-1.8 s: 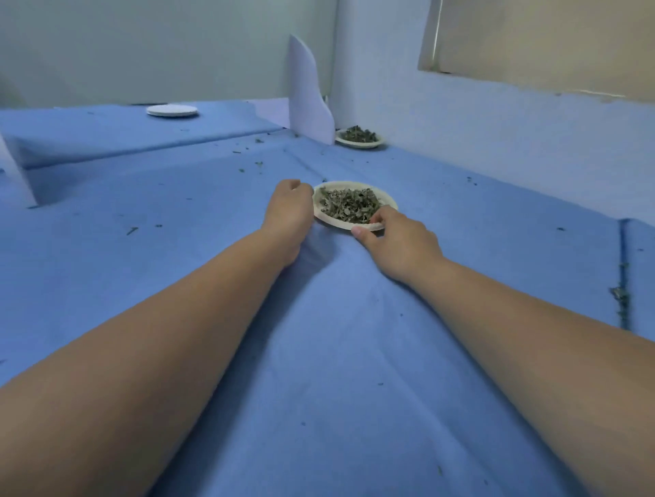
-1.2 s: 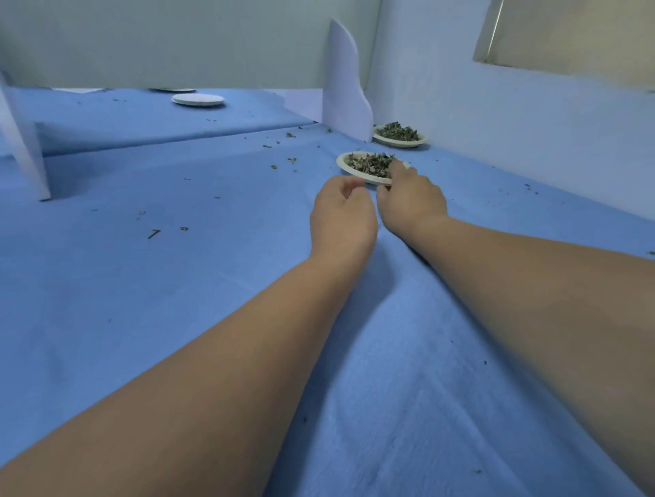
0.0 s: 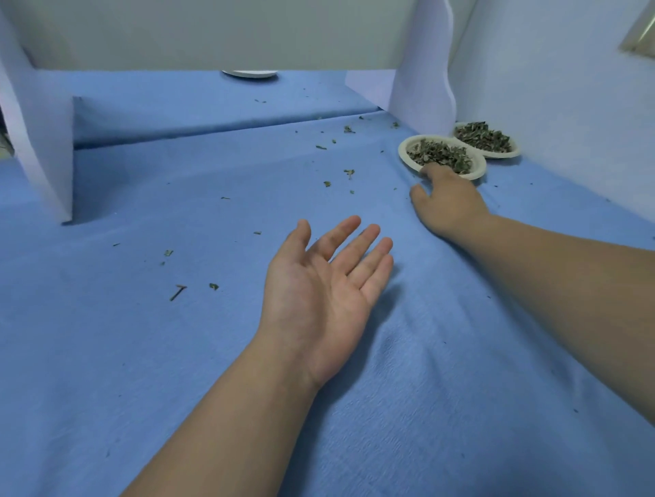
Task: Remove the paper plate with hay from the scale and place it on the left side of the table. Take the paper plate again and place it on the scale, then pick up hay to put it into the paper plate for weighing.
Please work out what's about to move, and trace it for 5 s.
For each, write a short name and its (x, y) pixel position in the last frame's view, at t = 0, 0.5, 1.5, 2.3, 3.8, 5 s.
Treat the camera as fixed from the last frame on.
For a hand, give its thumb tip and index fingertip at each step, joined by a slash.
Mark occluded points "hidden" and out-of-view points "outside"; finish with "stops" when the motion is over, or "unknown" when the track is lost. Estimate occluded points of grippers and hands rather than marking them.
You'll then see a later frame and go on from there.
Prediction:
paper plate with hay: (441, 158) (447, 164) (508, 196) (508, 196) hidden hidden
left hand: (311, 223)/(361, 225) (364, 235)/(399, 242) unknown
right hand: (416, 186)/(424, 175) (424, 206)/(430, 174) unknown

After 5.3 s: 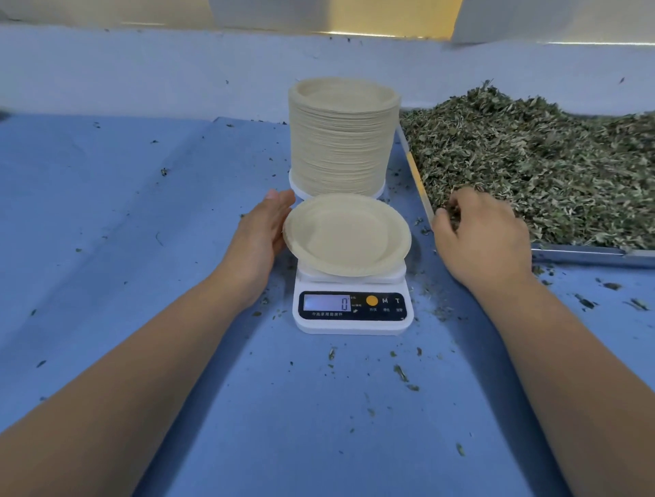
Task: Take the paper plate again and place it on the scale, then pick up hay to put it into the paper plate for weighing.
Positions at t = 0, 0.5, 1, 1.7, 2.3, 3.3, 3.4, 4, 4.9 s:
handful of hay: hidden hidden hidden (467, 181) (475, 175) (345, 174) (327, 212) (339, 230) (339, 230)
left hand: (270, 192)/(293, 193) (289, 201)/(307, 218) (293, 207)/(313, 215) (287, 196)/(309, 208) (284, 197)/(307, 212) (282, 198)/(309, 210) (284, 199)/(312, 209) (285, 196)/(311, 209) (288, 195)/(295, 191)
right hand: (444, 207)/(457, 204) (434, 210)/(447, 218) (427, 202)/(446, 218) (457, 168)/(461, 183) (462, 161)/(463, 176) (338, 149)/(337, 160) (312, 183)/(316, 187) (341, 162)/(343, 178) (449, 168)/(458, 185)

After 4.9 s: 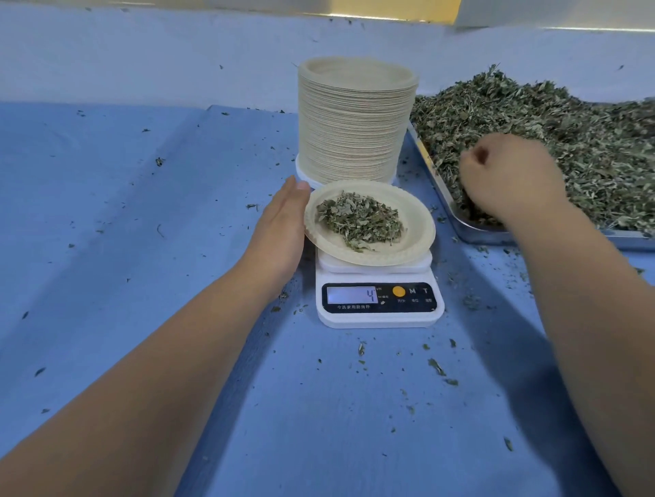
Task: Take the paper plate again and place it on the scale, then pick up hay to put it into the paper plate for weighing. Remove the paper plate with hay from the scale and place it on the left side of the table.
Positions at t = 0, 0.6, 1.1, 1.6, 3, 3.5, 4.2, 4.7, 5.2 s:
paper plate: (369, 221) (369, 221) (369, 221) (369, 221) (369, 221) (369, 221) (374, 223) (341, 212) (311, 204)
handful of hay: (358, 218) (358, 218) (358, 218) (358, 218) (358, 218) (358, 218) (360, 219) (327, 206) (303, 196)
pinch of hay: hidden hidden (472, 164) (478, 165) (387, 205) (387, 205) hidden hidden hidden
left hand: (305, 181)/(306, 179) (306, 182)/(299, 170) (296, 182)/(293, 173) (297, 180)/(298, 172) (302, 183)/(307, 184) (303, 182)/(319, 178) (306, 184)/(314, 176) (271, 192)/(282, 168) (243, 179)/(254, 159)
right hand: (470, 151)/(478, 170) (443, 177)/(463, 206) (454, 145)/(478, 176) (454, 153)/(472, 162) (427, 152)/(434, 173) (457, 187)/(455, 194) (412, 178)/(400, 186) (385, 174)/(377, 180) (353, 168)/(329, 165)

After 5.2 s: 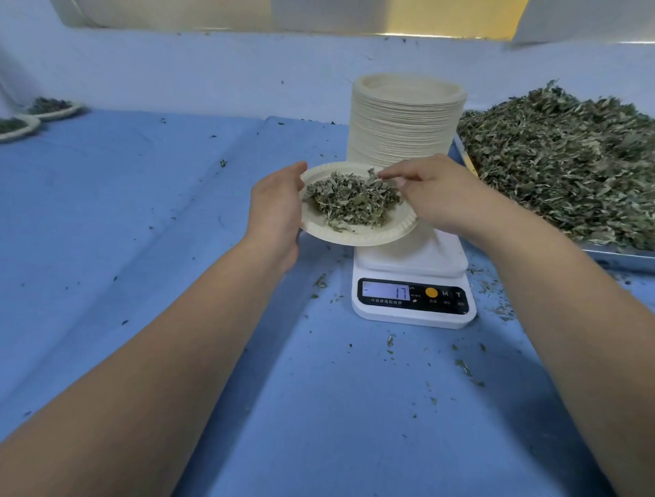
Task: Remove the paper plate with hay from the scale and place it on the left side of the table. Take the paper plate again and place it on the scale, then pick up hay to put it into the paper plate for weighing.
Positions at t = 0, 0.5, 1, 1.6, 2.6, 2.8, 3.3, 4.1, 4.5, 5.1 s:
paper plate: (356, 203) (191, 213) outside outside outside outside outside outside hidden hidden
handful of hay: (349, 199) (184, 209) outside outside outside outside outside outside hidden hidden
left hand: (297, 180)/(308, 163) (133, 190)/(129, 188) outside outside outside outside outside (203, 190)/(215, 170) (384, 137)/(397, 101) (385, 106)/(393, 112)
right hand: (398, 175)/(375, 172) (219, 262)/(225, 224) outside/(18, 236) outside outside outside outside (221, 206)/(205, 217) (470, 202)/(467, 170) (505, 212)/(496, 186)

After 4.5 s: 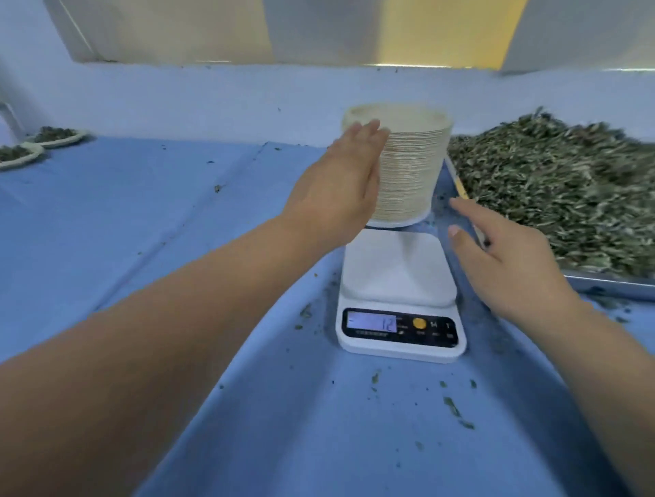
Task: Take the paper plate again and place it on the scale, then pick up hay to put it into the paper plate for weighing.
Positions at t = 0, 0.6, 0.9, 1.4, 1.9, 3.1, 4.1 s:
paper plate: (399, 117) (406, 117) (407, 118) (413, 118) (415, 116) (394, 237) (395, 257)
left hand: (366, 164)/(378, 128) (368, 134)/(377, 139) (375, 122)/(369, 142) (365, 125)/(368, 136) (380, 124)/(395, 118) (318, 233)/(335, 215) (309, 252)/(321, 228)
right hand: (455, 228)/(451, 195) (493, 237)/(483, 211) (496, 238)/(484, 216) (502, 239)/(484, 218) (492, 239)/(476, 222) (481, 252)/(457, 227) (471, 249)/(501, 267)

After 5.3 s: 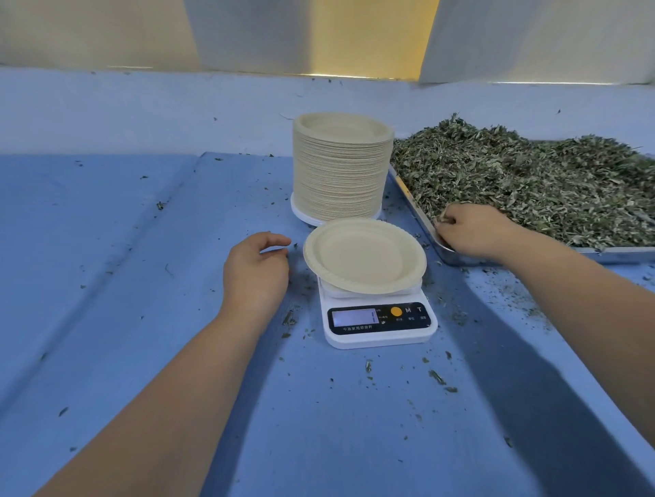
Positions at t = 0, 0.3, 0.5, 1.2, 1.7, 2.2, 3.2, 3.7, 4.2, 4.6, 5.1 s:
handful of hay: hidden hidden hidden (465, 200) (462, 204) (467, 197) (366, 251) (366, 251) (366, 251) (366, 251) (361, 257)
left hand: (272, 262)/(290, 242) (275, 264)/(297, 244) (276, 263)/(297, 244) (276, 262)/(297, 244) (283, 261)/(302, 241) (284, 265)/(305, 245) (286, 257)/(300, 238) (322, 243)/(325, 218) (313, 240)/(312, 213) (323, 246)/(327, 221) (343, 255)/(357, 243)
right hand: (440, 220)/(453, 234) (446, 219)/(432, 208) (425, 225)/(445, 251) (448, 189)/(458, 215) (446, 194)/(459, 221) (451, 182)/(463, 212) (439, 197)/(441, 224) (436, 223)/(460, 253) (436, 224)/(462, 253) (415, 226)/(408, 229) (383, 244)/(375, 247)

